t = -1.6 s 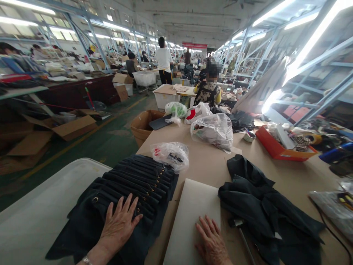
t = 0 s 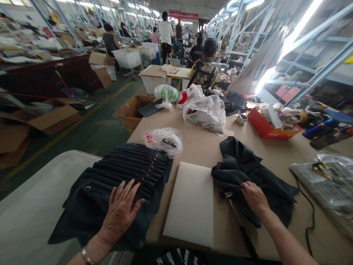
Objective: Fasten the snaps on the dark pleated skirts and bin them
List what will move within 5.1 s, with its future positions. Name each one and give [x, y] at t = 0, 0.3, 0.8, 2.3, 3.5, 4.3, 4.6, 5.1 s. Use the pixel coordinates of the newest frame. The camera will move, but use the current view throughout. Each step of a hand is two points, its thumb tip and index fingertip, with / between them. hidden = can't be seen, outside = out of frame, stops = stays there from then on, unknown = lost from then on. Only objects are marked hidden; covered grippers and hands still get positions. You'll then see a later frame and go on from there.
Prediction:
dark fabric panel with zipper: [237, 180] [236, 185] [202, 193] [191, 191] [201, 197] stops
dark fabric panel with zipper: [268, 184] [268, 184] [268, 184] [268, 184] [247, 182] [264, 184] [217, 192] [219, 190]
left hand: [141, 201]/[139, 186] [154, 207]/[158, 196] [187, 191]/[187, 189] [186, 191]/[190, 177] [189, 206]/[193, 189] [212, 199]/[214, 203] [217, 186]/[215, 193] [206, 207]/[205, 205]
right hand: [243, 189]/[240, 188] [243, 169]/[241, 170] [223, 166]/[217, 162] [206, 177]/[203, 180] [242, 201]/[240, 197] [281, 186]/[281, 188] [224, 202]/[223, 201] [229, 195]/[230, 178]

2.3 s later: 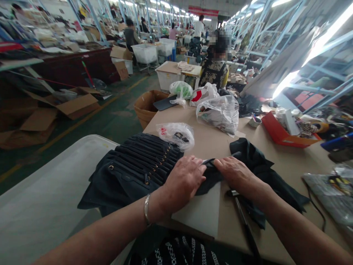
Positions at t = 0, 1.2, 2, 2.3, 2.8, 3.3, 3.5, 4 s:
dark fabric panel with zipper: [210, 177] [217, 183] stops
dark fabric panel with zipper: [268, 180] [257, 182] [275, 185] [228, 185] [231, 182] [245, 204] [237, 227] [205, 200]
left hand: [202, 178]/[206, 166] [196, 196]/[201, 182] [223, 190]/[224, 195] [228, 179]/[226, 186] [216, 197]/[215, 195] [211, 195]/[213, 198] [215, 213]/[214, 217] [187, 180]/[185, 180]
right hand: [219, 170]/[216, 172] [250, 200]/[248, 196] [295, 188]/[294, 190] [235, 195]/[233, 194] [239, 189]/[242, 174] [274, 183]/[267, 173] [242, 228]/[238, 224] [217, 187]/[220, 193]

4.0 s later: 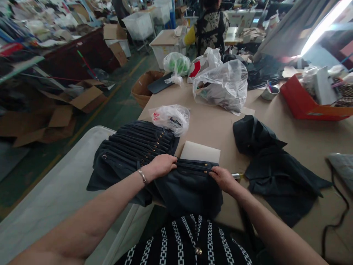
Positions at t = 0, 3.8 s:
right hand: [210, 173]/[213, 178] outside

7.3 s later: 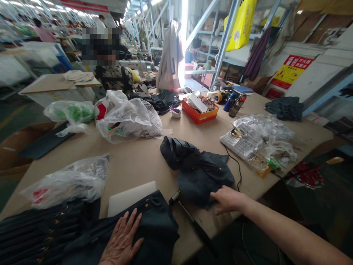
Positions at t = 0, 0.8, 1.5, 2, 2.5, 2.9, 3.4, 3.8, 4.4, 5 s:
dark fabric panel with zipper: [204, 179] [199, 181] outside [107, 264] [126, 257] stops
dark fabric panel with zipper: hidden hidden [212, 177] [212, 177] [212, 177] [210, 180] [216, 182] [216, 186] [159, 231] outside
left hand: [140, 237]/[141, 217] [138, 231]/[141, 215] [105, 241]/[99, 252] [119, 228]/[116, 231] [132, 241]/[148, 224] [130, 245]/[148, 224] [131, 245]/[148, 224] [132, 246]/[148, 224] outside/[134, 254] [108, 245]/[104, 250]
right hand: [216, 205]/[213, 198] [214, 168]/[214, 169] [152, 218]/[155, 221] [156, 208]/[157, 210] [172, 195]/[168, 191] [202, 165]/[203, 157] [237, 179]/[240, 184] [205, 172]/[202, 174] unknown

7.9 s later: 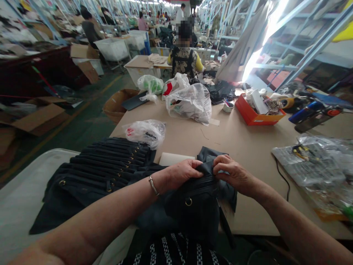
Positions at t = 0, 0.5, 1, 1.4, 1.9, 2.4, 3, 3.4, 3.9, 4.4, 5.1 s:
dark fabric panel with zipper: [196, 199] hidden [151, 208] [157, 201] [156, 193] stops
dark fabric panel with zipper: [218, 166] [218, 166] [218, 166] [218, 166] [213, 168] [207, 146] [200, 163] [204, 172] hidden [168, 217] [114, 231]
left hand: [206, 179]/[212, 177] [180, 177]/[177, 176] [161, 185]/[158, 184] [165, 181]/[167, 181] [167, 198]/[178, 192] [204, 184]/[206, 177] [206, 165]/[208, 168] [212, 170]/[212, 169] [212, 181]/[218, 158] [195, 181]/[198, 168] [162, 189]/[159, 189]
right hand: [215, 174]/[214, 176] [201, 171]/[199, 169] [186, 191]/[190, 195] [185, 186]/[189, 189] [231, 175]/[235, 173] [222, 171]/[222, 171] [205, 179]/[209, 168] [204, 182]/[202, 180] [216, 172]/[205, 172] [217, 173]/[218, 171] [184, 193]/[187, 198]

